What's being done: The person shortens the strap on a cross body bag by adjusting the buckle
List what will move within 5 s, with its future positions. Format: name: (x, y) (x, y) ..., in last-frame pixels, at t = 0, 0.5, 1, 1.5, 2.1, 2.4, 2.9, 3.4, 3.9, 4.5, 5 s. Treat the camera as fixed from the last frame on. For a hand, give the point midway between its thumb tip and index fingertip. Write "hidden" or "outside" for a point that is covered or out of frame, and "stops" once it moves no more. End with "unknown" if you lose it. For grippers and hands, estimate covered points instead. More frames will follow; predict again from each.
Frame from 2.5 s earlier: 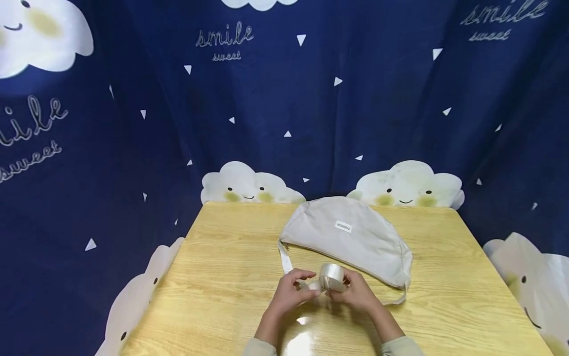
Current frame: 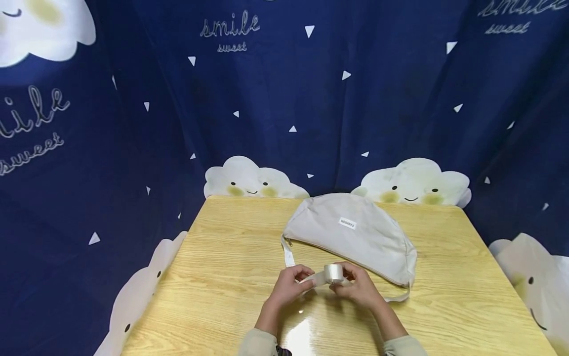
left hand: (317, 278) (309, 278) (304, 279) (321, 279) (311, 279) (309, 283) (321, 279) (324, 275) (315, 272) (298, 269) (307, 270)

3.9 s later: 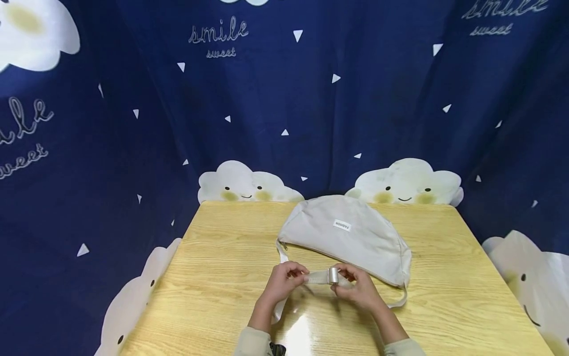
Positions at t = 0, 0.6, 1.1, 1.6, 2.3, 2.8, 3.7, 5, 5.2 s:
left hand: (310, 275) (293, 273) (302, 274) (321, 275) (325, 279) (325, 278) (323, 279) (317, 272) (316, 272)

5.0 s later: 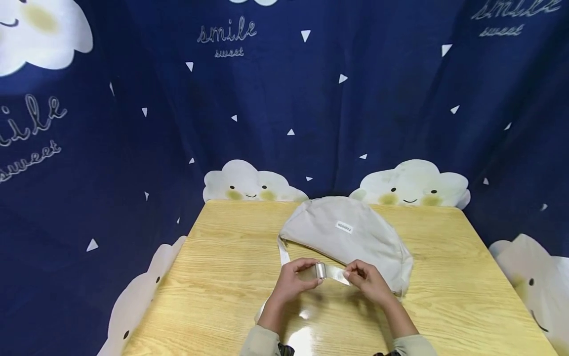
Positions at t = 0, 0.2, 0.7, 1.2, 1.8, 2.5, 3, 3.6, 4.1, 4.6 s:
right hand: (347, 274) (346, 272) (342, 271) (337, 272) (333, 269) (336, 270) (333, 267) (336, 270) (333, 271) (338, 273)

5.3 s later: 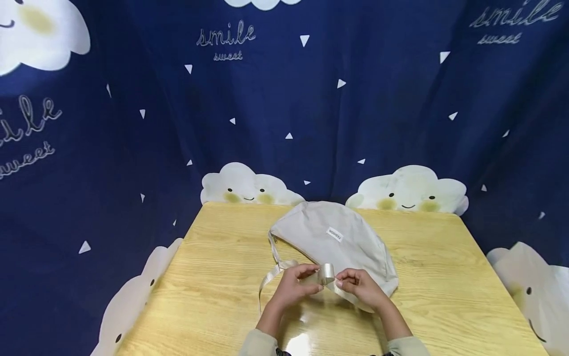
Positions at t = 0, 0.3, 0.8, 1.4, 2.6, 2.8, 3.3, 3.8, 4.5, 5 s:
left hand: (323, 277) (327, 280) (326, 279) (323, 281) (323, 282) (322, 283) (323, 282) (316, 281) (310, 285) (308, 283)
right hand: (338, 282) (337, 279) (336, 278) (338, 280) (327, 286) (327, 285) (326, 286) (329, 285) (334, 280) (335, 281)

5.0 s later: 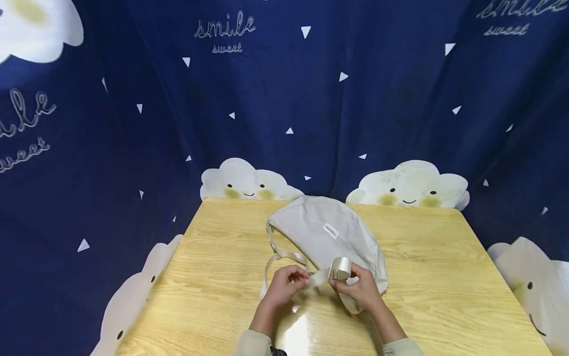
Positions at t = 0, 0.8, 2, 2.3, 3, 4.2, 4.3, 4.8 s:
left hand: (310, 280) (311, 276) (305, 272) (291, 268) (283, 263) (268, 232) stops
right hand: (337, 277) (333, 275) (332, 273) (332, 273) (336, 279) (363, 288) (364, 288) (356, 279)

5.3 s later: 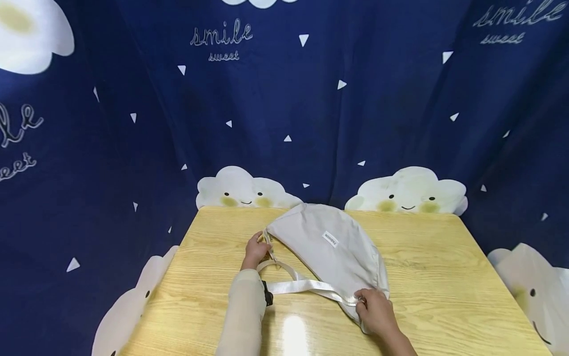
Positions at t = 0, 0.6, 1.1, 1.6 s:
beige crossbody bag with adjustable strap: (330, 254) (332, 256) (339, 254) (341, 254)
left hand: (269, 238) (269, 246) (267, 248) (268, 252)
right hand: (359, 299) (359, 305) (392, 296) (410, 291)

